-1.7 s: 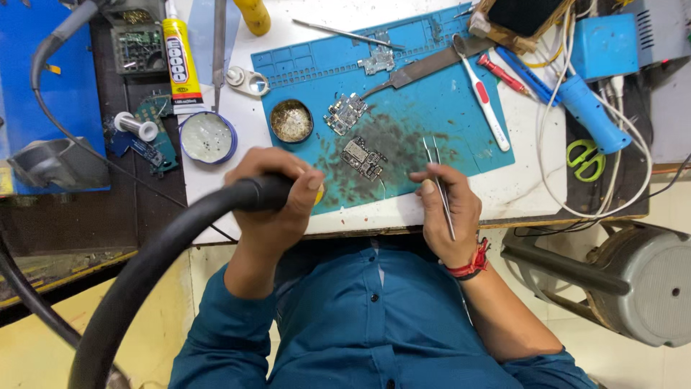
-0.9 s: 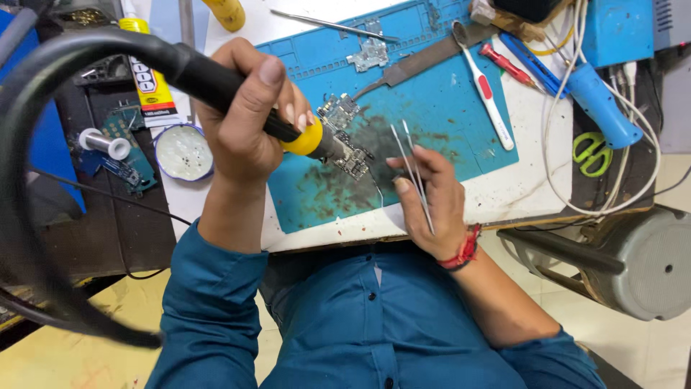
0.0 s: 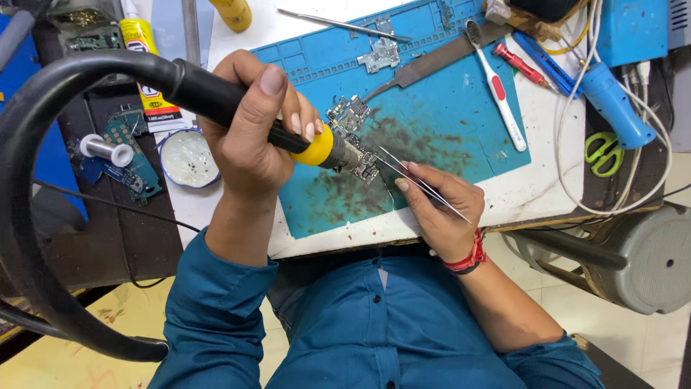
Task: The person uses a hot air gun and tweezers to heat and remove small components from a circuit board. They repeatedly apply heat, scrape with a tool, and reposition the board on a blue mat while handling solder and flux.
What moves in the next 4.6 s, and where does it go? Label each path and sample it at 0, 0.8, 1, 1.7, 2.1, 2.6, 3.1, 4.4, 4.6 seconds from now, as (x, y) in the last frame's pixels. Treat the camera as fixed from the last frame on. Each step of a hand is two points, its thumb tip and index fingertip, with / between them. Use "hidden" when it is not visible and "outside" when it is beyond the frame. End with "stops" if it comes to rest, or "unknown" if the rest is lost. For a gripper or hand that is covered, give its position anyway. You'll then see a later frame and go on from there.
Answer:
left hand: (269, 72)/(270, 106) (276, 84)/(275, 113) (277, 82)/(275, 113) (283, 84)/(278, 113) (281, 83)/(280, 111) (284, 82)/(281, 112) stops
right hand: (403, 182)/(411, 163) (395, 185)/(398, 175) stops

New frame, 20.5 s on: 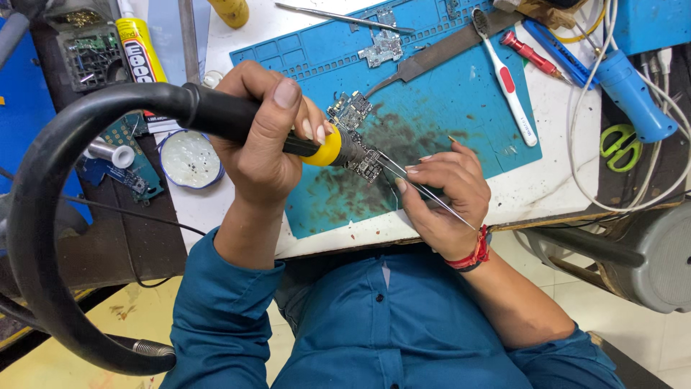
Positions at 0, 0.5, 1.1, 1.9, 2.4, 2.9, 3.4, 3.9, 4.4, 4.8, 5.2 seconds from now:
black and yellow hot air gun: (273, 129) (275, 129) (277, 161) outside (21, 222) (68, 245) stops
metal tweezers: (426, 191) (427, 191) (437, 190) (449, 197) (449, 194) (458, 191) (458, 190) (454, 187) (438, 199) stops
small dark circuit board: (365, 163) (365, 163) (365, 163) (365, 163) (365, 163) (363, 160) (358, 180) (373, 177) stops
left hand: (285, 86)/(283, 117) (287, 86)/(285, 117) (227, 133)/(265, 149) outside (53, 295)/(101, 250) (383, 193)/(342, 153) (367, 207)/(344, 162) (364, 206)/(363, 165) (365, 209)/(352, 182) (359, 204)/(353, 175) (361, 204)/(353, 186)
right hand: (403, 183)/(411, 177) (404, 180)/(413, 175) (416, 181)/(428, 176) (426, 190)/(436, 181) (426, 188)/(436, 180) (437, 185)/(447, 176) (438, 186)/(448, 175) (435, 186)/(447, 171) (417, 196)/(423, 184) (413, 197)/(420, 190) (411, 197)/(419, 190)

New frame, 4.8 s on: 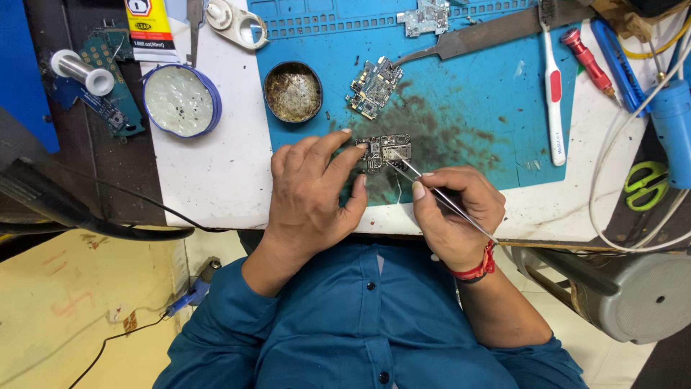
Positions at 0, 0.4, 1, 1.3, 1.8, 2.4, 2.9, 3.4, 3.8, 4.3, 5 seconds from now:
metal tweezers: (445, 199) (443, 197) (442, 198) (442, 199) (443, 199) (441, 199) (445, 195) (462, 196) (449, 209) (451, 206) (442, 231)
small black tin with brown residue: (293, 93) (293, 93) (293, 93) (293, 93) (293, 93) (293, 93) (293, 93) (343, 166) (317, 149) (261, 100) (261, 100)
blue tin of white flux paste: (180, 100) (180, 100) (180, 100) (180, 100) (180, 100) (180, 100) (180, 100) (180, 100) (180, 100) (180, 100) (362, 203)
left hand: (360, 181)/(359, 148) (362, 181)/(356, 160) (361, 182)/(356, 160) (361, 183)/(357, 161) (361, 183)/(356, 161) (361, 182)/(356, 160) (322, 139)/(264, 92) (362, 183)/(325, 133) (347, 169)/(289, 116) (226, 136)/(135, 92) (378, 222)/(336, 177)
right hand: (420, 184)/(429, 178) (418, 184)/(428, 178) (417, 184)/(427, 178) (417, 185)/(428, 179) (416, 185)/(427, 179) (417, 185)/(427, 180) (426, 183)/(435, 177) (440, 189)/(452, 175) (430, 201)/(442, 189) (436, 203)/(450, 189) (424, 215)/(438, 213)

